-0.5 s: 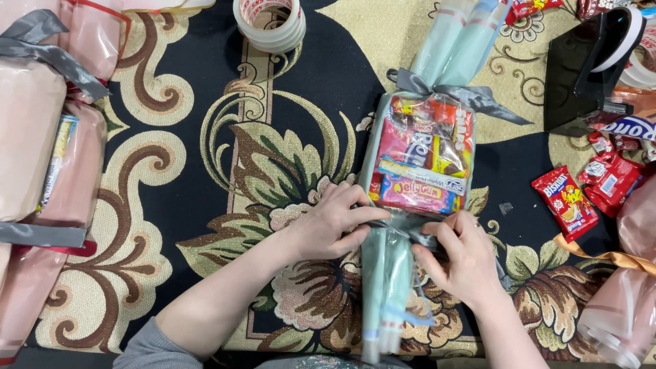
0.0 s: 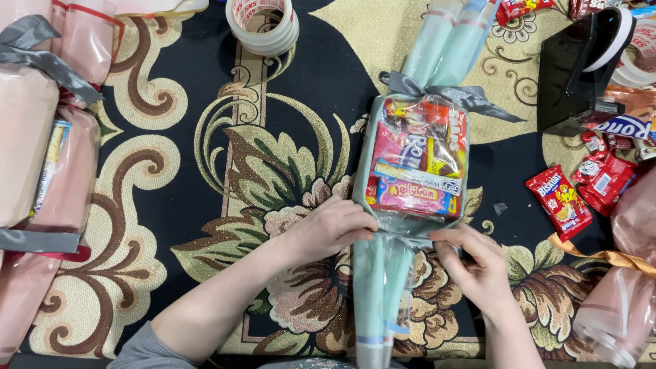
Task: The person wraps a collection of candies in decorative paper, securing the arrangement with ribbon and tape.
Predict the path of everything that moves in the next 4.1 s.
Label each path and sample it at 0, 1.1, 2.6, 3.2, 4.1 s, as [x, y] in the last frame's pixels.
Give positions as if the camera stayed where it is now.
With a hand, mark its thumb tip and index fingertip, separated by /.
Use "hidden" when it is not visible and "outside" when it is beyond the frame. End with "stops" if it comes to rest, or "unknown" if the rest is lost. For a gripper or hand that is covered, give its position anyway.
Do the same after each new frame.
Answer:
left hand: [369, 238]/[373, 231] [338, 235]/[336, 237] [408, 227]/[410, 229] [400, 210]/[392, 220] [403, 228]/[411, 230]
right hand: [437, 245]/[431, 238] [476, 257]/[474, 261] [413, 236]/[432, 218] [416, 242]/[416, 240] [411, 243]/[411, 231]

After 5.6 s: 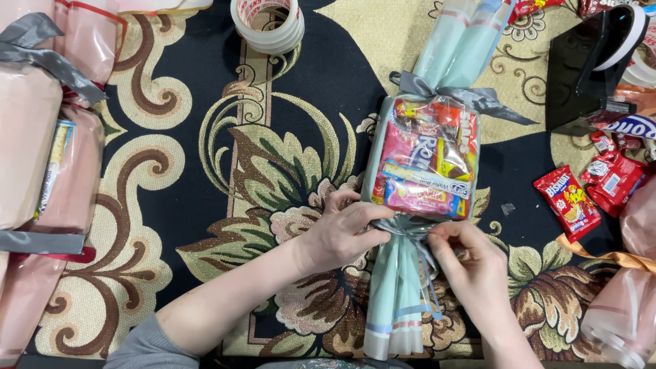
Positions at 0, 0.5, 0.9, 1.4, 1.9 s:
candy bundle in mint-green wrap: [424, 158] [424, 158] [427, 166] [410, 181] [356, 172]
grey satin ribbon: [406, 232] [407, 235] [403, 246] [386, 258] [349, 250]
left hand: [382, 230]/[385, 236] [359, 223]/[357, 228] [376, 106]/[381, 119] [356, 104]/[371, 122] [300, 107]/[316, 133]
right hand: [434, 239]/[433, 238] [470, 235]/[465, 229] [509, 135]/[485, 131] [479, 129]/[458, 142] unknown

